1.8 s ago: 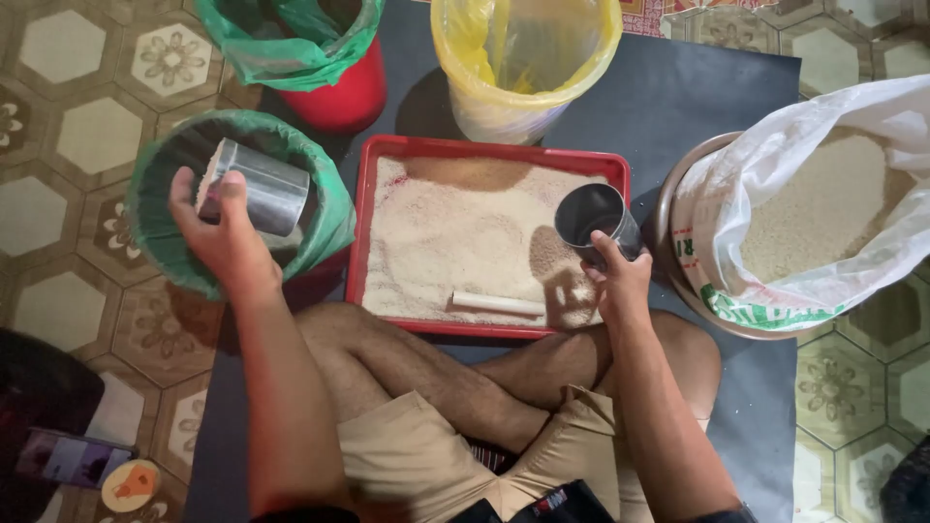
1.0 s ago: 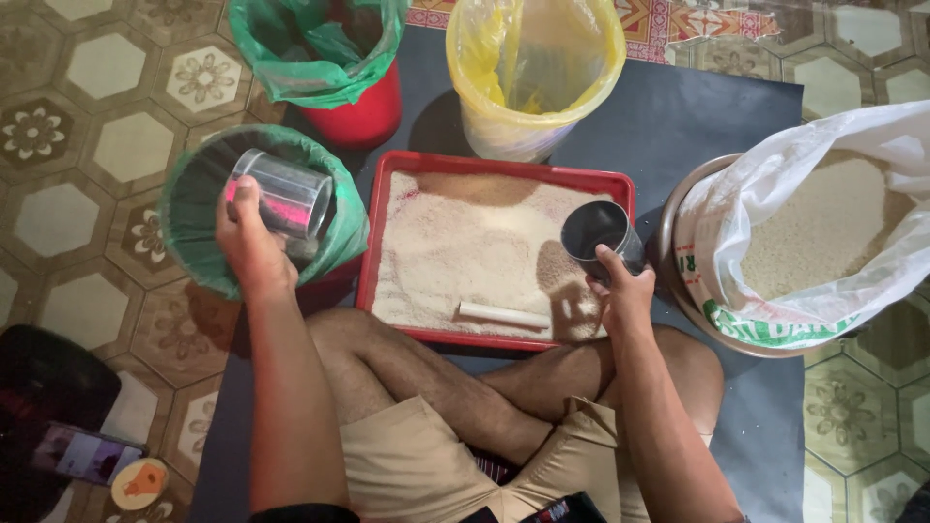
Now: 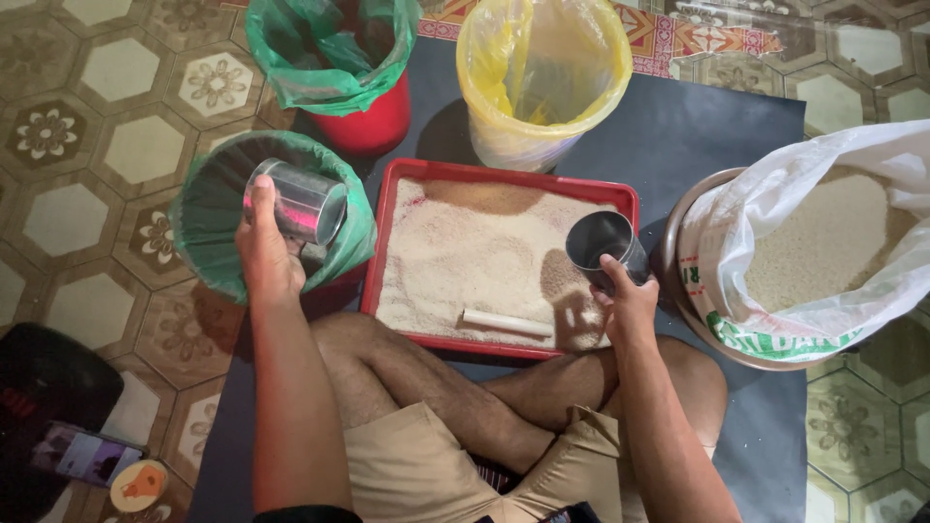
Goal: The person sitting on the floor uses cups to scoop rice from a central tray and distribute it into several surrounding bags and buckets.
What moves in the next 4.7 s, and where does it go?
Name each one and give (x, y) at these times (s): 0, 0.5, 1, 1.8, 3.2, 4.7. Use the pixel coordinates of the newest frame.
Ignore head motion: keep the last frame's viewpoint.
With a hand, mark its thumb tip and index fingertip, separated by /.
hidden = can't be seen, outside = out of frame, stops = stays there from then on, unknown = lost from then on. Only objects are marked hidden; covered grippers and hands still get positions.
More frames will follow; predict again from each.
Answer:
small steel cup: (298, 202) (299, 204) (297, 203) (301, 205) (303, 213) (362, 224)
left hand: (261, 174)/(268, 184) (266, 171)/(267, 182) (263, 176)/(265, 183) (269, 172)/(272, 179) (274, 180)/(276, 191) (322, 194)/(337, 200)

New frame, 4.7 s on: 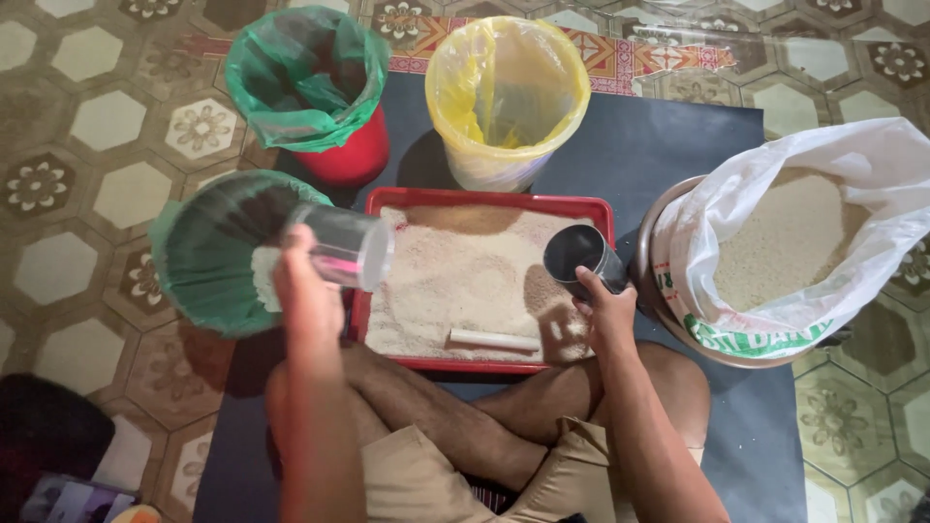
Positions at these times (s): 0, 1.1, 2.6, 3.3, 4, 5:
small steel cup: (340, 248) (454, 288) (406, 269) (476, 257) (460, 287) (497, 285)
large steel mug: (584, 261) (551, 278) (571, 259) (526, 265) (562, 264) (556, 253)
white leveling stick: (494, 340) (494, 340) (494, 340) (494, 340) (494, 340) (470, 352)
left hand: (298, 222)/(315, 227) (469, 310)/(433, 268) (432, 275)/(374, 254) (494, 268)/(445, 238) (463, 310)/(473, 313) (472, 358)/(465, 333)
right hand: (576, 266)/(623, 277) (515, 311)/(585, 269) (531, 281)/(606, 261) (516, 272)/(536, 273) (566, 268)/(566, 278) (524, 289)/(602, 255)

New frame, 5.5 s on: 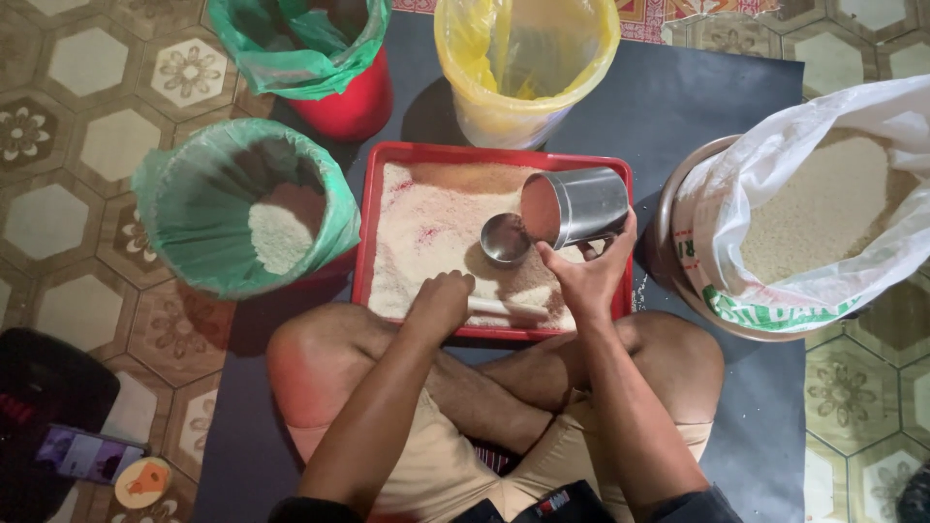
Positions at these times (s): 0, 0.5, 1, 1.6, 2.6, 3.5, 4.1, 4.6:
left hand: (470, 309)/(467, 287) (507, 276)/(495, 204) (569, 250)/(564, 155) (497, 278)/(477, 216) (474, 308)/(484, 303) (469, 316)/(485, 294) (466, 313)/(479, 291) (468, 312)/(476, 293)
right hand: (536, 246)/(634, 208) (550, 243)/(631, 206) (564, 242)/(623, 209) (561, 234)/(625, 213) (538, 242)/(630, 207) (534, 244)/(629, 204) stops

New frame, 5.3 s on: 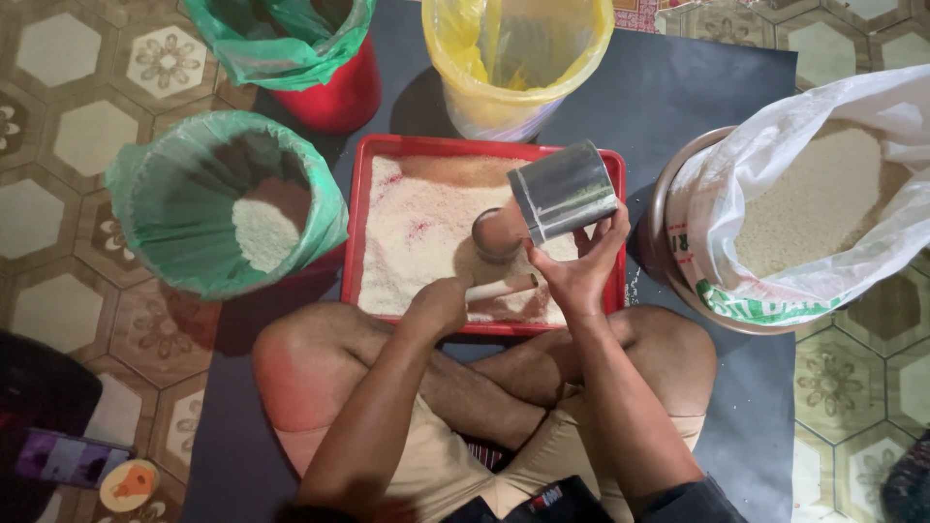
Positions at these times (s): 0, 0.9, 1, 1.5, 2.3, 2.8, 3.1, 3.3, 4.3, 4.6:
large steel mug: (562, 192) (561, 191) (560, 191) (576, 194) (628, 220) stops
white leveling stick: (494, 289) (494, 288) (494, 289) (512, 277) (484, 225) (525, 263) (483, 218) (485, 229) (467, 244) (472, 242)
left hand: (460, 312)/(466, 295) (468, 309)/(470, 286) (472, 311)/(469, 287) (497, 294)/(480, 282) (479, 255)/(467, 249) (504, 293)/(497, 277) (475, 260)/(461, 246) (480, 264)/(465, 255) (476, 274)/(462, 267) (474, 275)/(461, 263)
right hand: (519, 243)/(614, 201) (522, 243)/(613, 201) (521, 243)/(612, 201) (535, 238)/(637, 208) (590, 249)/(680, 232) stops

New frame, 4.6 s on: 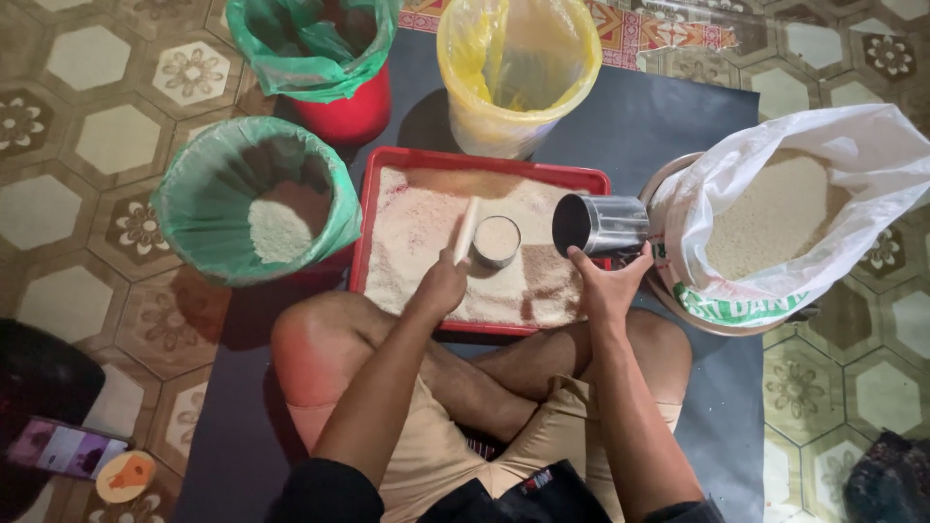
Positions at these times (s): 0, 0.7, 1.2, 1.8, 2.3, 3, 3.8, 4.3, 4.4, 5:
small steel cup: (496, 241) (496, 241) (496, 241) (496, 241) (496, 241) (496, 241) (507, 254) (481, 229) (450, 209) (270, 204)
large steel mug: (600, 225) (600, 223) (598, 223) (596, 225) (594, 230) (593, 233) (598, 241) (595, 242) (593, 244) (580, 254)
white leveling stick: (466, 232) (466, 234) (471, 235) (470, 233) (464, 245) (517, 260) (495, 334) stops
left hand: (468, 263)/(455, 255) (465, 261)/(454, 256) (466, 264)/(457, 260) (466, 262)/(455, 262) (459, 277)/(445, 270) (510, 289)/(495, 288) (529, 284)/(488, 229) (504, 248)/(462, 191) (480, 227)/(432, 167) (242, 178)/(202, 184)
right hand: (569, 248)/(648, 240) (567, 248)/(647, 241) (566, 250)/(643, 241) (563, 251)/(641, 242) (565, 253)/(638, 245) (565, 252)/(636, 246) (570, 255)/(638, 255) (564, 258)/(632, 255) (561, 258)/(631, 256) (551, 269)/(618, 265)

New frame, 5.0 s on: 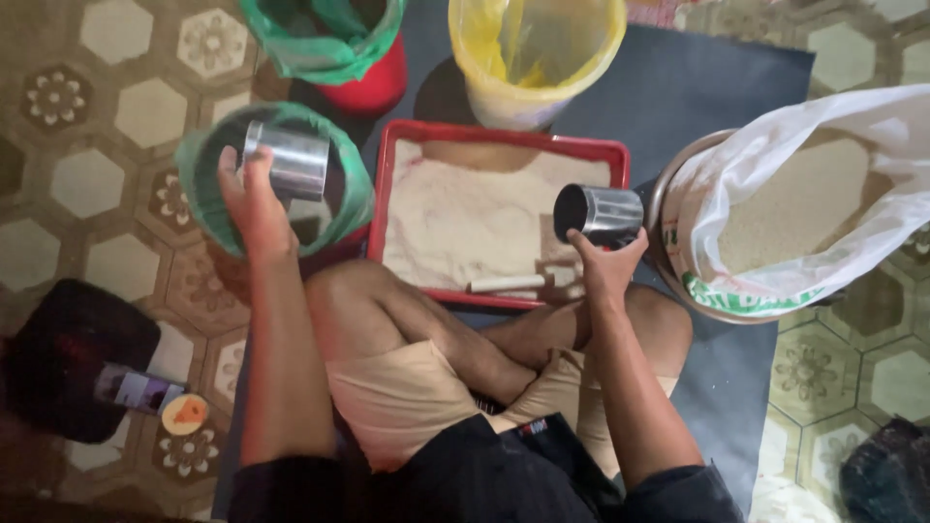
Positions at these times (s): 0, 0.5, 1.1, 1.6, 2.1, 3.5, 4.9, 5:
small steel cup: (288, 161) (290, 195) (290, 183) (295, 172) (310, 221) (309, 170) (300, 169) (300, 171)
large steel mug: (599, 215) (584, 228) (572, 231) (576, 226) (598, 237) (583, 231) stops
red tray of rice: (500, 216) (500, 216) (500, 216) (500, 216) (500, 216) (505, 228) (497, 246) (499, 246)
left hand: (256, 141)/(221, 144) (259, 170)/(239, 172) (263, 162)/(236, 166) (274, 147)/(265, 150) (273, 201)/(288, 216) (287, 135)/(285, 148) (276, 136)/(268, 150) (278, 136)/(272, 152)
right hand: (566, 231)/(640, 227) (578, 232)/(614, 242) (570, 229)/(601, 252) (573, 227)/(597, 245) (584, 254)/(616, 245) (512, 325)/(511, 312) (507, 335)/(506, 329) (545, 305)/(561, 279)

